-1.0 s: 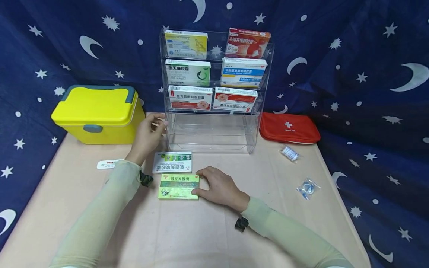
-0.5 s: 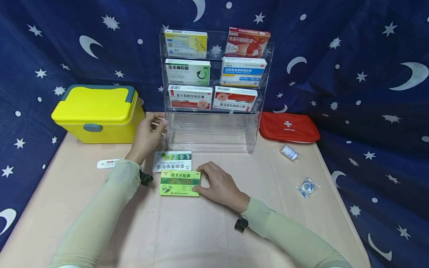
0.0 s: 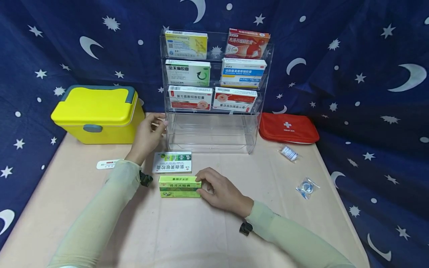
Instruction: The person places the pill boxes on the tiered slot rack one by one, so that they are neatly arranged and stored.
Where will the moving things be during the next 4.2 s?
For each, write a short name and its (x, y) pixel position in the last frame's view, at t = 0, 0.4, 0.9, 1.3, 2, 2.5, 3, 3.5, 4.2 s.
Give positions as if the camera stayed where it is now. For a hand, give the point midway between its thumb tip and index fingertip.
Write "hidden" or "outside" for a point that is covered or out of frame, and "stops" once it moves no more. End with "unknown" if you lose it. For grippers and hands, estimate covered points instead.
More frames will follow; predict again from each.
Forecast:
yellow-green pill box: (180, 187) (185, 171) (193, 114) (187, 120) stops
white pill box with green band: (173, 162) (173, 162) (173, 162) (173, 162) (173, 162) (173, 164) (183, 172) stops
right hand: (200, 187) (205, 172) (213, 115) (205, 117) (199, 141) (188, 170) (203, 169) (201, 168) (206, 171)

